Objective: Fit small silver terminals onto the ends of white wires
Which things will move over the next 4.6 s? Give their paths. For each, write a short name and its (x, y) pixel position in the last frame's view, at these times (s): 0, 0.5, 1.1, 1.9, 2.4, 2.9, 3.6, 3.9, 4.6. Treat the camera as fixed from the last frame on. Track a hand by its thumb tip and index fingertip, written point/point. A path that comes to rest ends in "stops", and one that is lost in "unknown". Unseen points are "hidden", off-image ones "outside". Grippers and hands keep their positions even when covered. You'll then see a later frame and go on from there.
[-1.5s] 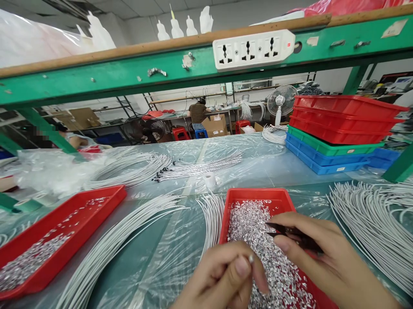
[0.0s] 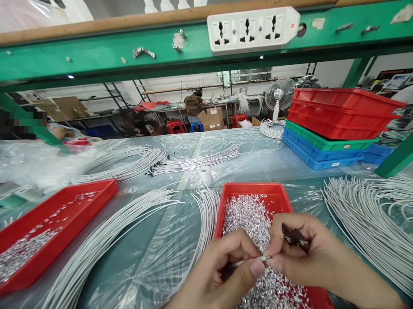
dark thread snips: (295, 238) (295, 240) (292, 237) (288, 232) (292, 230) (293, 230) (291, 226) (292, 225) (292, 232)
white wire: (258, 260) (259, 262) (262, 264) (262, 260) (257, 247) (258, 245) (256, 241) stops
left hand: (268, 256)/(256, 275) (271, 258)/(257, 275) (271, 260)/(254, 279) (271, 256)/(254, 276) (260, 244)/(247, 266) (260, 243)/(253, 267) (258, 237)/(262, 264) (256, 234)/(259, 270) (254, 236)/(249, 255)
right hand: (261, 272)/(272, 265) (261, 273)/(272, 265) (263, 278)/(275, 262) (268, 280)/(278, 255) (258, 246)/(263, 250) (257, 246)/(263, 252) (257, 240)/(265, 244) (255, 244)/(266, 243) (257, 239)/(262, 245)

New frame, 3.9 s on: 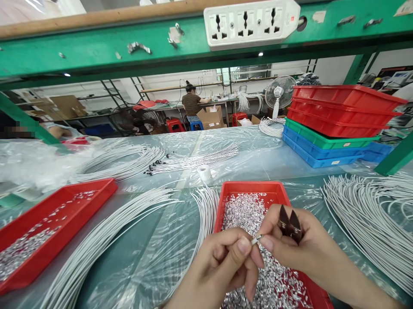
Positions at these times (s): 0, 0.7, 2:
dark thread snips: (290, 225) (291, 231) (293, 238)
left hand: (254, 233)/(257, 271) (252, 236)/(247, 255) (253, 234)/(252, 266)
right hand: (253, 244)/(265, 243) (255, 239)/(260, 245) (259, 245)/(260, 252)

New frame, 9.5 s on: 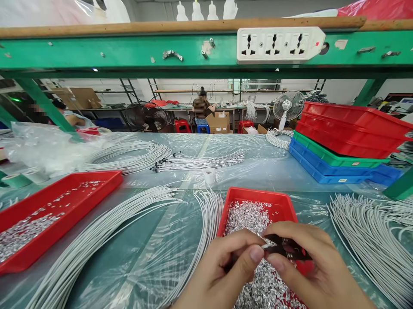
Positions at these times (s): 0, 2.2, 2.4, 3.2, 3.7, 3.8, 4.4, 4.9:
dark thread snips: (286, 247) (300, 243) (305, 247) (307, 246) (299, 240) (298, 239) stops
white wire: (265, 245) hidden (262, 251) (273, 262) (271, 257) (271, 256) (268, 251) (267, 251)
right hand: (263, 251)/(260, 242) (273, 249)/(270, 240) (271, 262)/(272, 247) (270, 266)/(285, 267) (265, 268)/(280, 261) (265, 263)/(278, 259) (264, 261)/(274, 257) (265, 260)/(275, 256)

